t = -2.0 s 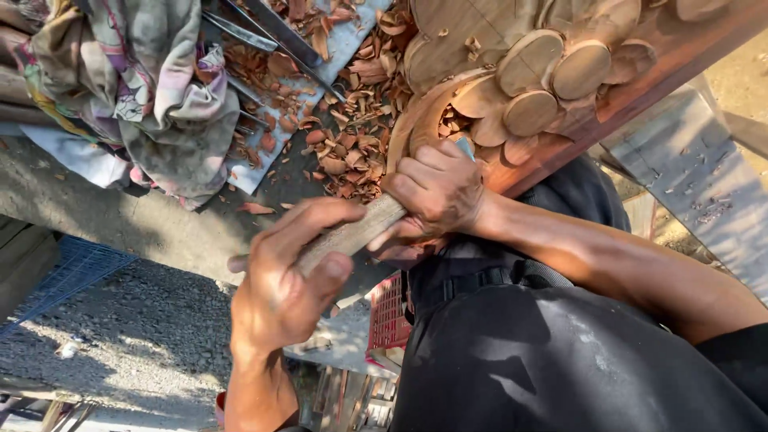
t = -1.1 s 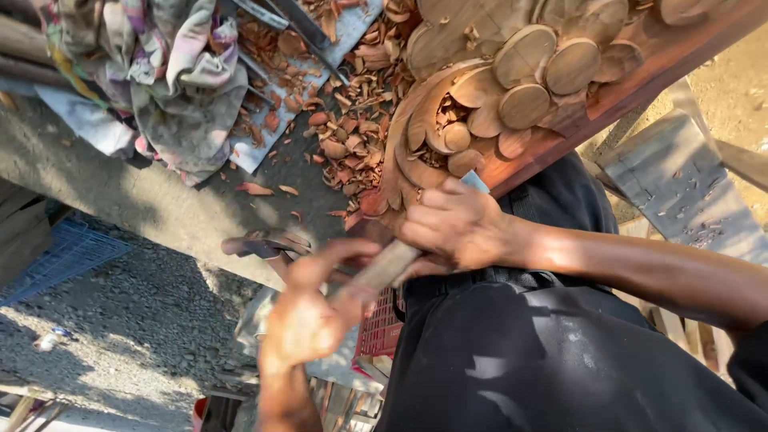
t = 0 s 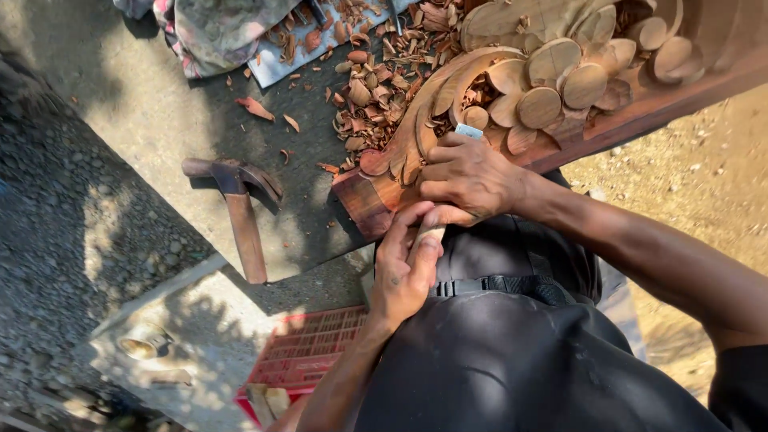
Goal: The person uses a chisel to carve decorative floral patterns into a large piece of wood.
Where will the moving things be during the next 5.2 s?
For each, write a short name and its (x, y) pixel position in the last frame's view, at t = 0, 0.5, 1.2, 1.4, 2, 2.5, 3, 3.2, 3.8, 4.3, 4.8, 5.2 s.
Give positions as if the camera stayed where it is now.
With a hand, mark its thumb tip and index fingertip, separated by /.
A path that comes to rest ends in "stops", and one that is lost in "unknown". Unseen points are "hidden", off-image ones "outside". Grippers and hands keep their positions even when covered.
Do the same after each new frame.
wide flat chisel with light wooden handle: (437, 218) (463, 220) (466, 217) (462, 212) (463, 215) (465, 214) (465, 211) (470, 213) (459, 219) (470, 213) (473, 199) (472, 197)
left hand: (434, 237)/(431, 208) (464, 240)/(456, 220) (467, 236)/(460, 217) (467, 232)/(460, 213) (462, 231)/(457, 209) (471, 237)/(450, 204) (472, 227)/(462, 205) (479, 231)/(467, 209) (458, 240)/(448, 217) (477, 228)/(466, 207) (476, 216)/(464, 198) (475, 211)/(462, 194)
right hand: (425, 227)/(443, 196) (445, 209)/(466, 198) (446, 203)/(464, 196) (445, 198)/(464, 189) (445, 195)/(464, 185) (444, 196)/(459, 188) (448, 190)/(466, 184) (454, 196)/(468, 189) (444, 204)/(461, 192) (449, 194)/(463, 190) (451, 177)/(466, 175) (450, 175)/(469, 172)

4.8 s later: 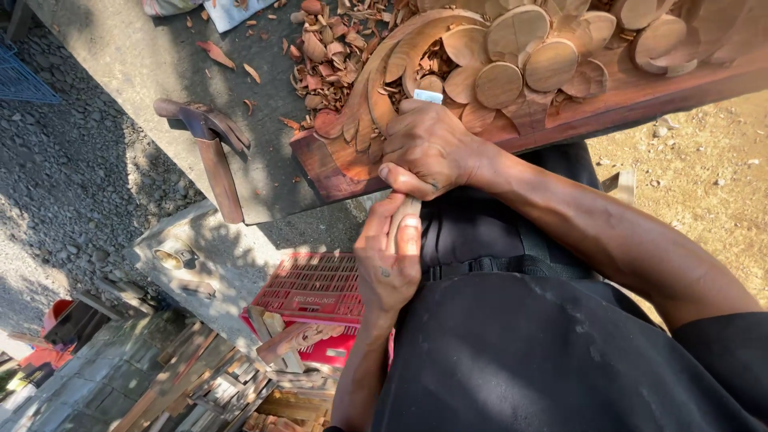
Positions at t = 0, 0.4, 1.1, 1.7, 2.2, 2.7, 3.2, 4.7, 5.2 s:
wide flat chisel with light wooden handle: (410, 199) (412, 196) (425, 181) (435, 198) (444, 196) (441, 201) (446, 202) (454, 205) (454, 205)
left hand: (408, 219)/(404, 195) (411, 212)/(405, 190) (423, 202)/(415, 182) (438, 217)/(430, 199) (448, 218)/(435, 199) (443, 224)/(431, 205) (449, 224)/(440, 205) (465, 234)/(446, 207) (466, 235)/(448, 215)
right hand: (389, 173)/(410, 170) (389, 170)/(416, 166) (398, 154)/(426, 151) (405, 178)/(436, 168) (415, 179)/(446, 166) (408, 181)/(438, 173) (414, 189)/(439, 176) (423, 197)/(442, 180) (422, 197)/(441, 183)

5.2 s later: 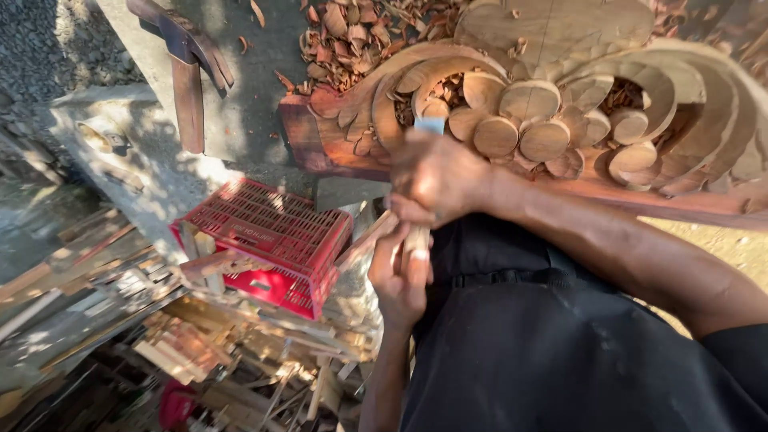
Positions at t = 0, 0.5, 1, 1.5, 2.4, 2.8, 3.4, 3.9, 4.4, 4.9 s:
wide flat chisel with light wooden handle: (419, 223) (390, 248) (377, 224) (444, 232) (476, 215) (476, 212) (467, 217) (479, 214) (460, 230) (449, 219)
left hand: (418, 254)/(410, 228) (381, 269)/(383, 238) (356, 242)/(369, 211) (448, 251)/(455, 234) (475, 232)/(483, 212) (471, 230)/(481, 209) (466, 234)/(466, 213) (497, 232)/(492, 216) (465, 249)/(441, 239) (448, 237)/(438, 220)
right hand: (393, 207)/(416, 200) (375, 235)/(404, 227) (378, 201)/(401, 207) (433, 247)/(443, 210) (450, 205)/(469, 187) (456, 200)/(470, 184) (444, 204)/(464, 191) (446, 201)/(461, 191) (444, 216)/(465, 204) (433, 209)/(455, 193)

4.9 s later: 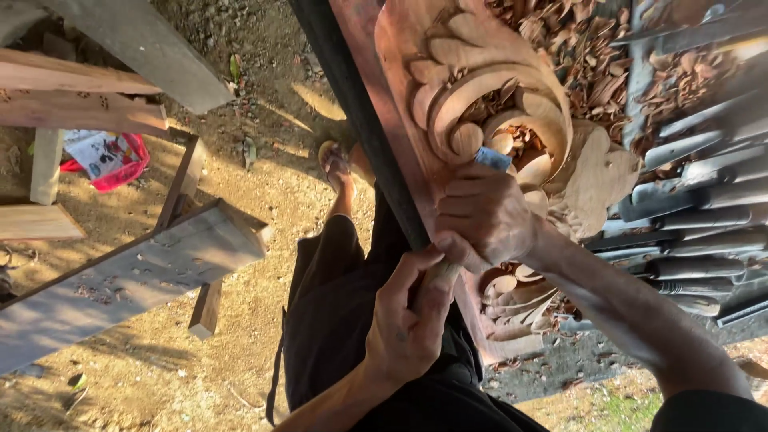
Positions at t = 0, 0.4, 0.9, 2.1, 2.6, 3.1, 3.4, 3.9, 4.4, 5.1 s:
wide flat chisel with light wooden handle: (451, 262) (446, 257) (443, 257) (447, 243) (438, 249) (444, 231) (450, 220) (448, 231) (463, 234) (459, 243)
left hand: (439, 281)/(442, 255) (438, 278)/(439, 259) (433, 276)/(436, 252) (438, 257)/(444, 231) (429, 265)/(435, 241) (427, 252)/(434, 224) (438, 235)/(433, 205) (437, 258)/(440, 221) (483, 312)/(442, 269) (490, 297)/(447, 255)
right hand: (437, 234)/(460, 233) (431, 226)/(452, 229) (434, 223)/(450, 228) (428, 220)/(456, 216) (422, 230)/(454, 222) (427, 270)/(451, 212) (432, 251)/(446, 201) (442, 225)/(443, 205) (461, 239)/(449, 213) (439, 239)/(446, 223)

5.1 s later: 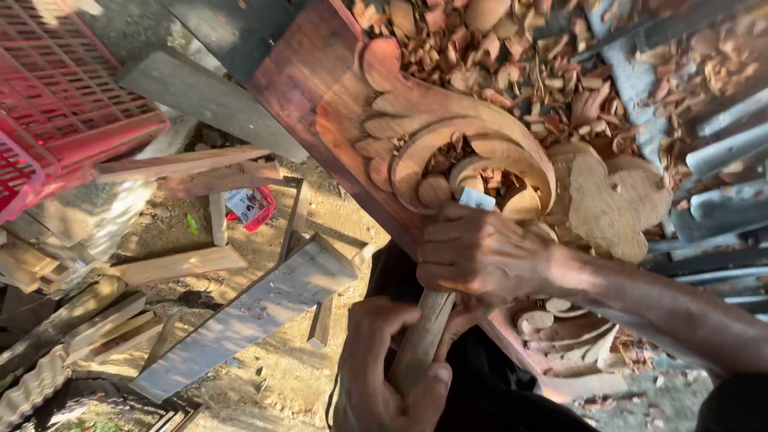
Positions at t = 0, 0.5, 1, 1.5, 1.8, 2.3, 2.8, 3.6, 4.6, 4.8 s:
wide flat chisel with light wooden handle: (440, 295) (448, 285) (447, 291) (438, 313) (435, 287) (430, 287) (404, 309) (433, 328) (459, 220) (455, 222)
left hand: (447, 355)/(414, 309) (433, 333)/(434, 301) (434, 344)/(435, 310) (405, 359)/(421, 320) (408, 330)/(420, 289) (399, 325)/(414, 290) (363, 336)/(388, 298) (406, 279)/(410, 258) (442, 229)/(463, 218) (439, 228)/(456, 216)
right hand: (435, 287)/(440, 273) (456, 293)/(445, 263) (439, 286)/(451, 270) (435, 355)/(443, 296) (443, 320)/(439, 262) (440, 276)/(436, 258) (392, 331)/(412, 282) (409, 358)/(449, 307) (485, 184)/(473, 206) (489, 186)/(478, 212)

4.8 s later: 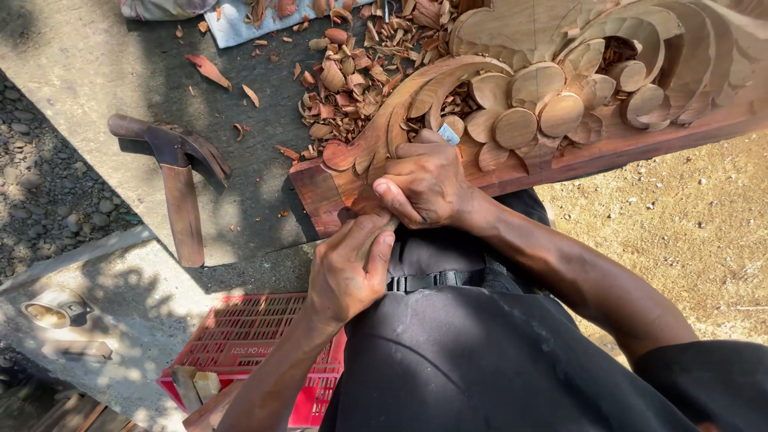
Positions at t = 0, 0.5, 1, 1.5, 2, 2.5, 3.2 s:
wide flat chisel with light wooden handle: (394, 216) (395, 211) (398, 212) (403, 210) (323, 251) (300, 251) (438, 330)
crumpled floral cloth: (166, 8) (166, 8) (166, 8) (166, 8) (166, 8) outside (511, 39)
left hand: (387, 231)/(387, 215) (390, 226)/(390, 206) (391, 225)/(392, 204) (396, 230)/(396, 214) (334, 295)/(313, 260) (369, 320)/(319, 272) (576, 392)/(522, 306)
right hand: (376, 184)/(402, 193) (379, 182)/(404, 192) (382, 182)/(403, 189) (387, 188)/(411, 193) outside (637, 86)/(567, 64) (596, 269)/(544, 211)

